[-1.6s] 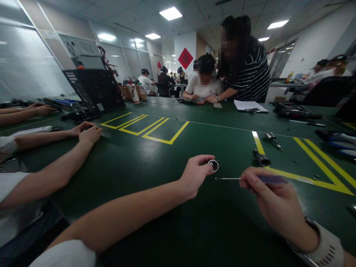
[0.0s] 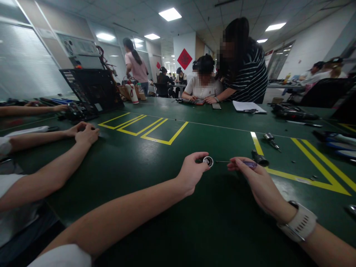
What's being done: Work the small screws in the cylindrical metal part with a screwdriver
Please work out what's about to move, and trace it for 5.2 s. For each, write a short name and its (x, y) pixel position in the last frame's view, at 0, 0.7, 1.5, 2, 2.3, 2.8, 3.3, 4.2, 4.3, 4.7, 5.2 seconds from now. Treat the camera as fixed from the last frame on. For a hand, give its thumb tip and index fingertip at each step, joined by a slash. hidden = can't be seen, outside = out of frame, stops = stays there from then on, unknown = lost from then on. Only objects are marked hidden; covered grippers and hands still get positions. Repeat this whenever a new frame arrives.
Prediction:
purple-handled screwdriver: (240, 163) (246, 169) (246, 187) (245, 200) (242, 202) (241, 205) (235, 186) (250, 188) (244, 189) (242, 189) (241, 178)
cylindrical metal housing with shaft: (207, 162) (212, 163) (213, 167) (215, 170) (215, 171) (215, 171) (178, 141) (205, 166) (207, 169) (207, 169) (213, 163)
left hand: (210, 167)/(209, 154) (212, 165)/(214, 157) (217, 169)/(219, 161) (217, 169)/(221, 162) (218, 170)/(221, 162) (217, 170)/(221, 164) (181, 147)/(181, 135) (215, 174)/(211, 168) (215, 177)/(210, 172) (218, 175)/(211, 173) (224, 169)/(217, 166)
right hand: (236, 159)/(231, 160) (239, 163)/(235, 169) (236, 188)/(228, 180) (236, 199)/(227, 189) (235, 200)/(223, 191) (234, 202)/(223, 194) (230, 188)/(223, 181) (241, 185)/(235, 186) (235, 189)/(230, 193) (232, 186)/(226, 189) (234, 175)/(228, 175)

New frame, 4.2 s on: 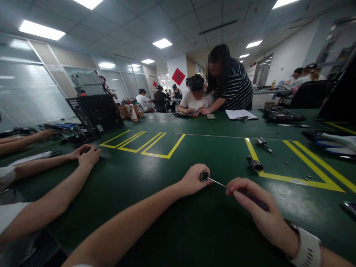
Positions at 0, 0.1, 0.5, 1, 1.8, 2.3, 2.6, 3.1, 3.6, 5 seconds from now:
purple-handled screwdriver: (242, 193) (237, 195) (236, 195) (235, 184) (242, 192) (237, 187) (231, 182) (234, 182) (234, 184) (239, 174)
cylindrical metal housing with shaft: (204, 177) (205, 179) (205, 179) (210, 172) (212, 176) (213, 179) (210, 173) (211, 175) (212, 177) (210, 170)
left hand: (213, 184)/(209, 178) (214, 186)/(209, 182) (215, 184)/(209, 183) (221, 178)/(214, 175) (220, 181)/(215, 179) (220, 185)/(217, 182) (220, 179)/(214, 176) (220, 180)/(216, 177) (220, 182)/(216, 179) (217, 170)/(214, 175)
right hand: (234, 191)/(229, 193) (229, 196)/(226, 200) (226, 193)/(222, 197) (228, 182)/(224, 183) (231, 188)/(230, 195) (230, 184)/(228, 189) (232, 179)/(229, 182) (233, 180)/(228, 182) (232, 179)/(228, 184) (246, 170)/(245, 173)

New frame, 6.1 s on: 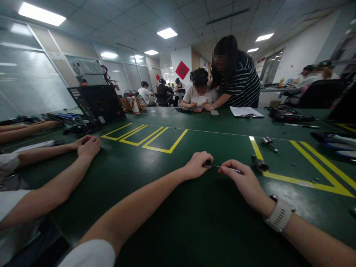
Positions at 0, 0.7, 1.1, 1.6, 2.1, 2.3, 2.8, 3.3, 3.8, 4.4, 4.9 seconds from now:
purple-handled screwdriver: (229, 169) (233, 173) (233, 174) (232, 173) (230, 175) (232, 175) (235, 175) (232, 174) (234, 173) stops
right hand: (222, 166)/(220, 171) (226, 170)/(225, 176) (224, 172)/(223, 177) (223, 170)/(221, 176) (222, 171)/(220, 177) (225, 171)/(223, 179) (227, 171)/(227, 180) (224, 172)/(222, 177) (226, 170)/(225, 178) (230, 169)/(229, 177) (228, 171)/(229, 179)

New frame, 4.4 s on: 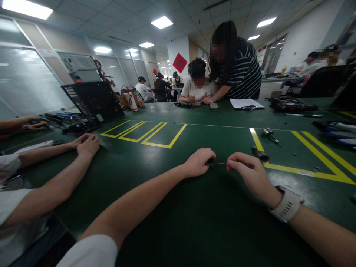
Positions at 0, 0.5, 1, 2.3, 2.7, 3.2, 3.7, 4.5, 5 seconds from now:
purple-handled screwdriver: (236, 165) (235, 167) (242, 167) (246, 154) (225, 155) (202, 164) (215, 190) (277, 205) (277, 166)
cylindrical metal housing with shaft: (210, 161) (210, 159) (211, 161) (209, 164) (213, 166) (201, 162) (209, 188) (261, 203) (269, 168)
cylindrical metal housing with shaft: (261, 155) (261, 155) (261, 155) (261, 155) (261, 155) (261, 155) (261, 155) (260, 158) (230, 167)
left hand: (209, 163)/(214, 162) (209, 162)/(213, 160) (212, 165)/(215, 162) (212, 170)/(217, 164) (212, 174)/(218, 162) (200, 141)/(199, 137) (206, 142)/(207, 142) (265, 163)/(262, 162) (241, 180)/(237, 178)
right hand: (229, 161)/(229, 169) (227, 163)/(228, 171) (232, 162)/(233, 171) (239, 151)/(238, 155) (219, 155)/(217, 154) (196, 167)/(195, 164) (218, 196)/(208, 195) (274, 214)/(267, 216) (273, 175)/(267, 173)

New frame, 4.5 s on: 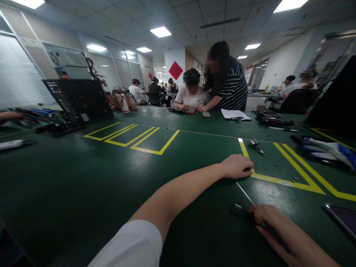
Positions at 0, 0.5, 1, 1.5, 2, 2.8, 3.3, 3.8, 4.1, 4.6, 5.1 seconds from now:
purple-handled screwdriver: (263, 217) (262, 177) (258, 189) (252, 162) (218, 168) (243, 193) (245, 194) (270, 229) (262, 243) (260, 254) (261, 191)
cylindrical metal housing with shaft: (249, 215) (255, 179) (251, 184) (249, 166) (253, 169) stops
cylindrical metal housing with shaft: (248, 169) (220, 177) (220, 191) (210, 176) (195, 168) (207, 174) (207, 179) (214, 193) (214, 196) (212, 198) (206, 189)
left hand: (252, 173)/(250, 173) (230, 191)/(226, 189) (230, 203)/(229, 188) (211, 182)/(213, 171) (198, 170)/(196, 159) (207, 176)/(206, 165) (209, 184)/(209, 170) (218, 203)/(217, 183) (220, 203)/(217, 187) (219, 200)/(215, 190) (211, 190)/(209, 180)
right hand: (260, 227)/(254, 229) (259, 186)/(254, 184) (249, 193)/(250, 186) (246, 167)/(245, 165) (215, 171)/(212, 168) (231, 189)/(230, 201) (229, 191)/(230, 201) (250, 228)/(245, 223) (243, 238)/(234, 231) (244, 250)/(229, 234) (252, 192)/(247, 198)

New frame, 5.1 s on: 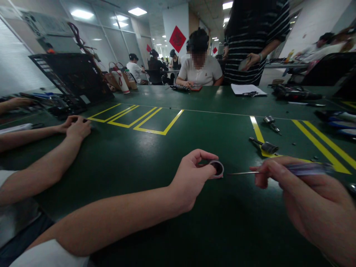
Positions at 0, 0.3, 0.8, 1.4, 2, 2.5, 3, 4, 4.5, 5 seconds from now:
purple-handled screwdriver: (284, 171) (258, 165) (258, 171) (271, 198) (257, 217) (257, 222) (257, 225) (266, 177) (251, 174) hidden
cylindrical metal housing with shaft: (215, 169) (214, 166) (216, 165) (218, 168) (217, 171) (218, 171) (217, 170) (210, 163) (211, 159) (214, 161)
left hand: (219, 169)/(217, 159) (216, 165)/(215, 156) (217, 166)/(217, 154) (223, 171)/(221, 158) (221, 169)/(223, 160) (221, 169)/(223, 160) (220, 169)/(222, 160) (215, 165)/(215, 154) (216, 166)/(211, 151) (216, 165)/(217, 151)
right hand: (272, 172)/(263, 178) (247, 160)/(243, 169) (242, 167)/(242, 180) (251, 199)/(243, 186) (245, 212)/(233, 201) (247, 210)/(234, 205) (248, 213)/(234, 206) (251, 178)/(244, 180) (239, 170)/(238, 182) unknown

